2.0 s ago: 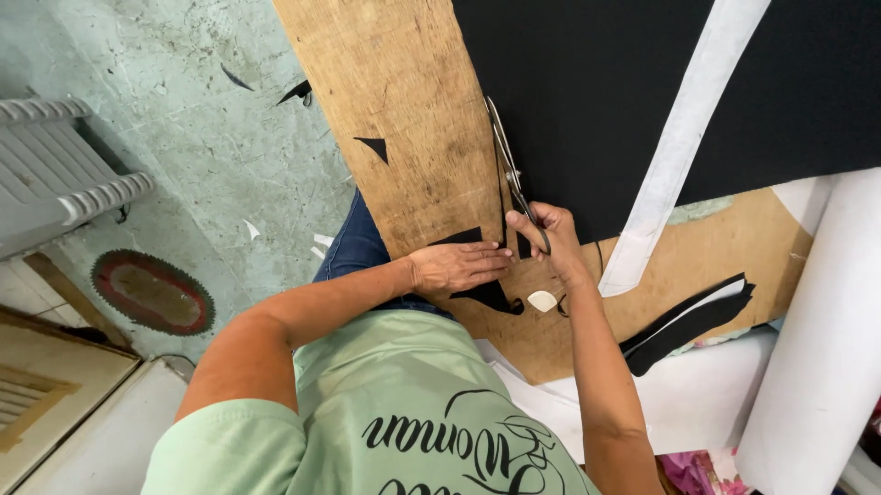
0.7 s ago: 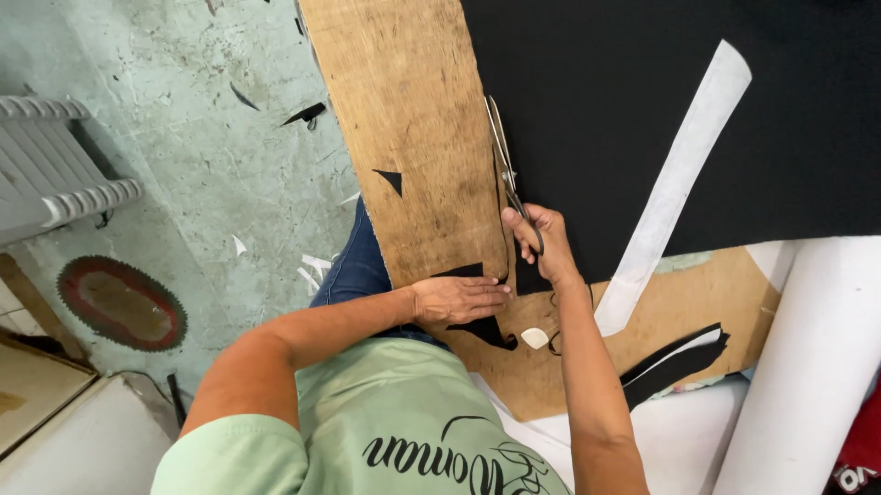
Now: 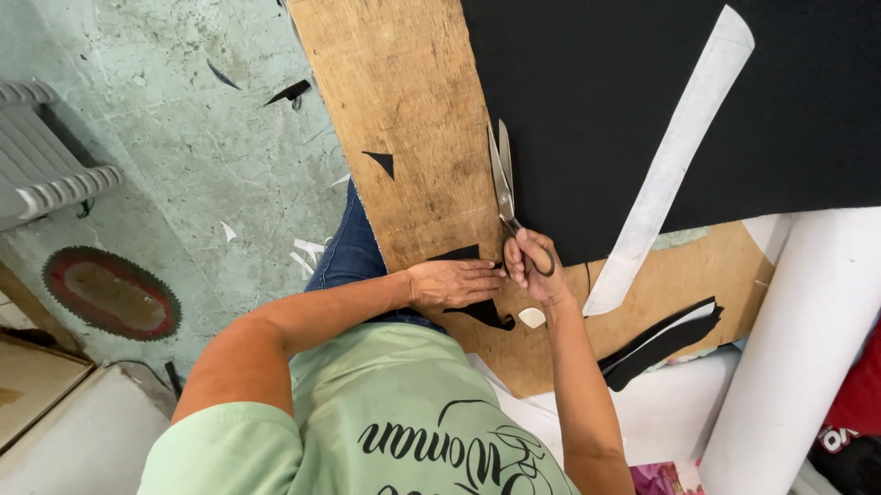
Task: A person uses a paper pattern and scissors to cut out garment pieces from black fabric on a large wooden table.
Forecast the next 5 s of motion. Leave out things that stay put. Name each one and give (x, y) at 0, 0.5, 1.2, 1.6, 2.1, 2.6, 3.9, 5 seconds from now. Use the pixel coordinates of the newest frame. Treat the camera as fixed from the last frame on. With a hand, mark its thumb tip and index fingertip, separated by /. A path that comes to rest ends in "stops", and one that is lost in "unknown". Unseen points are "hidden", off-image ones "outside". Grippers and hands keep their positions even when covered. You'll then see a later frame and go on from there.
metal tailor's scissors: (507, 209) (496, 153) (497, 139) (494, 128) (489, 114) (486, 90) (477, 51) (464, 21)
left hand: (475, 297)/(503, 292) (478, 302)/(503, 292) (481, 303)/(503, 293) (482, 302)/(503, 291) (481, 302)/(502, 292) (480, 303)/(501, 291) (485, 309)/(494, 297) outside
right hand: (517, 229)/(517, 260) (495, 183)/(505, 215) (490, 176)/(509, 205) (487, 165)/(509, 193) (487, 147)/(500, 181) (481, 124)/(498, 160) (466, 92)/(488, 128) (452, 70)/(486, 101)

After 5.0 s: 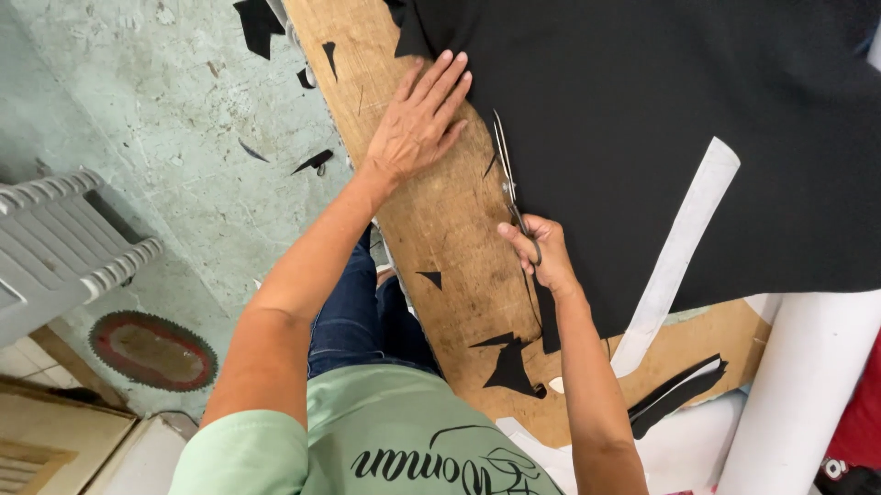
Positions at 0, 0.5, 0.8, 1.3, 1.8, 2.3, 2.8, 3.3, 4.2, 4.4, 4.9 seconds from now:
metal tailor's scissors: (508, 188) (504, 164) (501, 157) (498, 152) (497, 150) (515, 330) (530, 417) (521, 413) (534, 393) (536, 388) (540, 386)
large irregular black fabric scrap: (511, 373) (511, 373) (511, 373) (511, 373) (511, 373) (511, 373) (511, 373) (539, 403) outside stops
thin black fabric strip: (531, 304) (531, 304) (531, 304) (531, 304) (531, 304) (531, 304) (527, 310) (523, 316) (497, 363) stops
left hand: (467, 116)/(473, 71) (467, 114)/(469, 68) (466, 114)/(468, 66) (466, 113)/(466, 67) (467, 114)/(470, 66) (514, 172)/(533, 154) (550, 319)/(575, 331) (516, 387)/(516, 381) (560, 320)/(579, 338) stops
right hand: (500, 226)/(529, 250) (493, 204)/(523, 228) (494, 194)/(520, 223) (487, 191)/(518, 216) (480, 188)/(516, 214) (491, 361)/(490, 379) (514, 432)/(488, 446) (508, 426)/(485, 437) (513, 410)/(501, 433) (515, 403)/(504, 427) (517, 398)/(510, 423)

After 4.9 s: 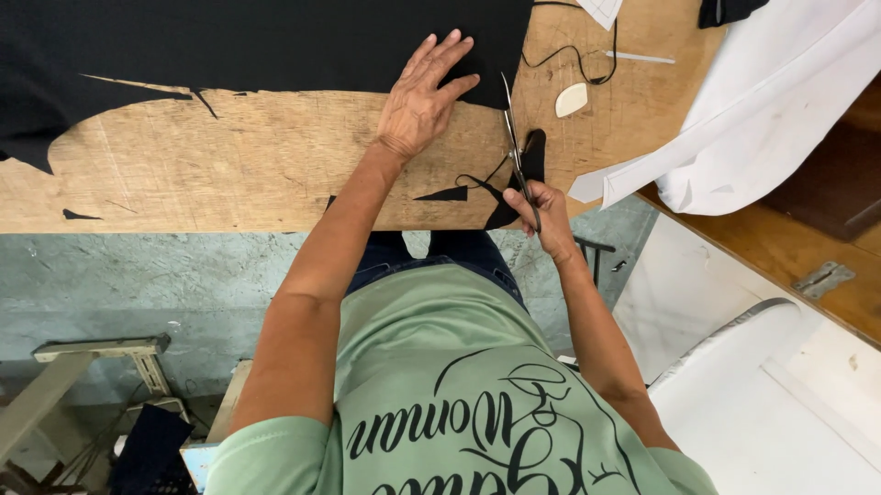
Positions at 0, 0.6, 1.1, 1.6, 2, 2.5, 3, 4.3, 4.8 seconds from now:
metal tailor's scissors: (515, 153) (511, 133) (508, 119) (503, 115) (500, 120) (549, 107) (569, 45) (557, 17) (555, 17)
left hand: (451, 83)/(479, 76) (451, 81)/(479, 60) (444, 80)/(485, 52) (444, 80)/(486, 53) (444, 81)/(483, 56) (461, 86)/(485, 61) (493, 89)/(493, 62) (495, 92)/(510, 49) (495, 91)/(508, 48)
right hand: (505, 191)/(530, 213) (502, 172)/(526, 200) (497, 159)/(523, 184) (487, 156)/(518, 182) (481, 159)/(514, 181) (570, 131)/(592, 157) (605, 61)/(646, 59) (596, 49)/(632, 24) (597, 47)/(634, 21)

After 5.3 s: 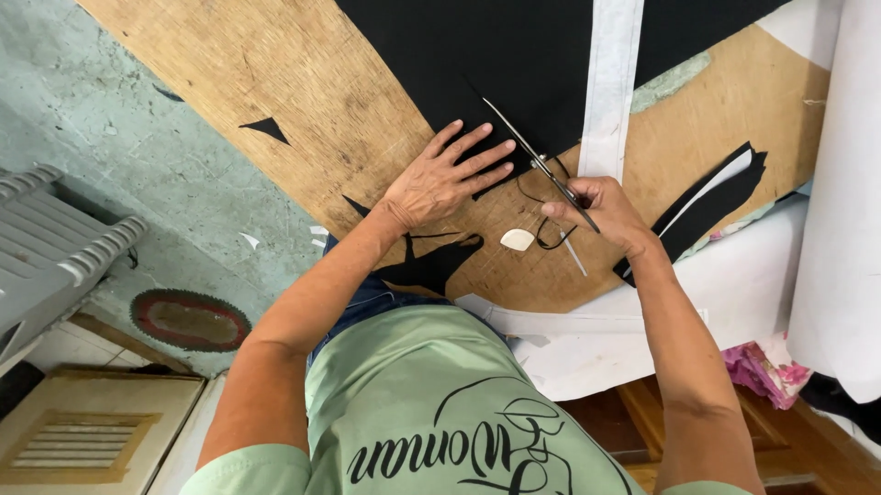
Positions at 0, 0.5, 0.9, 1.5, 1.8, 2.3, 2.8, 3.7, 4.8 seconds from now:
metal tailor's scissors: (538, 161) (529, 154) (516, 145) (492, 125) (487, 120) (475, 111) (464, 102) (434, 52) (405, 16)
left hand: (481, 181)/(520, 165) (440, 89)/(418, 23) (428, 76)/outside (422, 78)/outside (420, 79)/outside (416, 82)/outside (413, 80)/outside (410, 75)/outside outside
right hand: (543, 209)/(575, 217) (533, 199)/(584, 209) (520, 192)/(568, 200) (491, 173)/(537, 186) (485, 171)/(535, 180) (477, 158)/(523, 170) (465, 152)/(514, 163) (434, 106)/(465, 129) (403, 80)/(447, 99)

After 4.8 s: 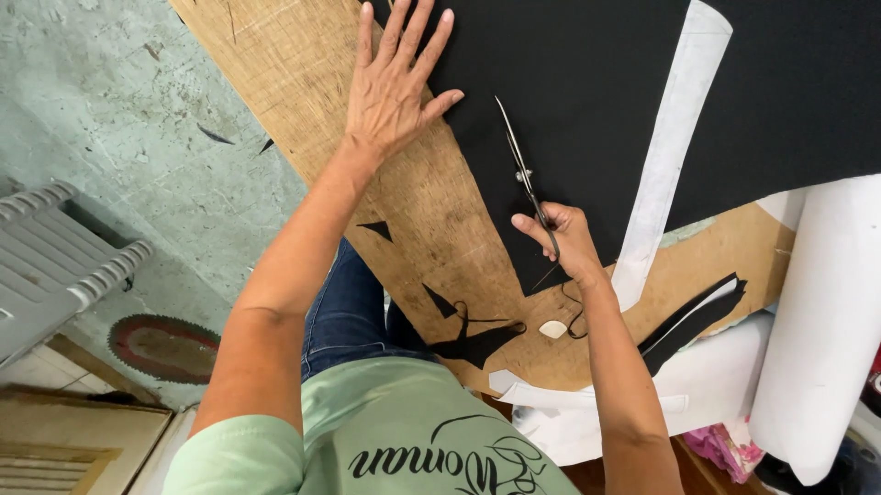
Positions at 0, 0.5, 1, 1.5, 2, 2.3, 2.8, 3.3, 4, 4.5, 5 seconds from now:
metal tailor's scissors: (524, 175) (514, 156) (507, 148) (495, 124) (487, 100) (482, 94) (471, 62) (472, 50) (472, 56) (481, 63) (478, 69)
left hand: (470, 88)/(453, 13) (468, 92)/(449, 9) (464, 85)/(448, 4) (462, 84)/(446, 3) (418, 7)/outside (421, 17)/outside (419, 15)/outside (425, 16)/outside (426, 12)/outside stops
right hand: (514, 218)/(548, 239) (505, 197)/(538, 220) (494, 195)/(531, 216) (477, 170)/(520, 196) (472, 144)/(514, 174) (463, 145)/(507, 172) (452, 114)/(493, 145) (453, 99)/(473, 130) (452, 108)/(475, 136) (486, 99)/(497, 136) (470, 114)/(485, 141)

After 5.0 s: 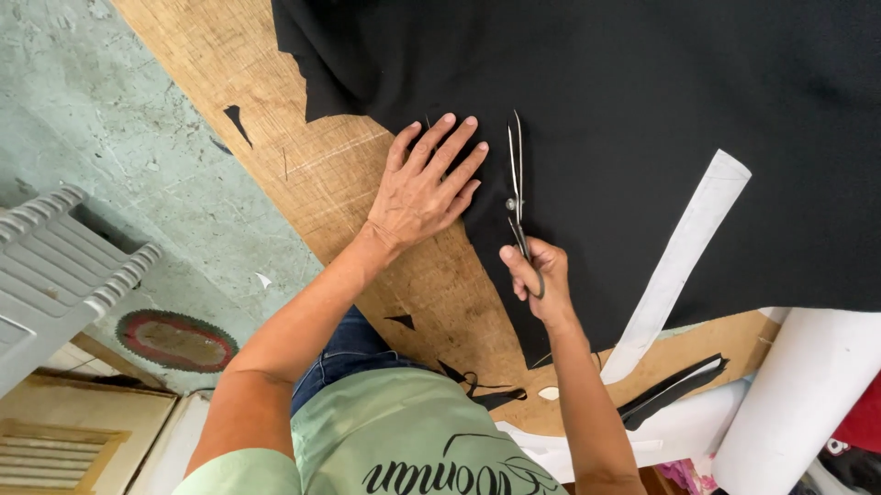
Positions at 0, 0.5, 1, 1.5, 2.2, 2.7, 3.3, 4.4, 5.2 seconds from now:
metal tailor's scissors: (513, 205) (512, 201) (510, 200) (511, 202) (565, 183) (573, 128) (573, 123) (530, 110) (524, 113)
right hand: (503, 248)/(513, 272) (490, 244)/(504, 268) (484, 245)/(501, 270) (488, 245)/(503, 269) (586, 223)/(603, 241) (612, 177)/(676, 148) (615, 172)/(681, 134) (576, 156)/(635, 98) (572, 163)/(632, 100)

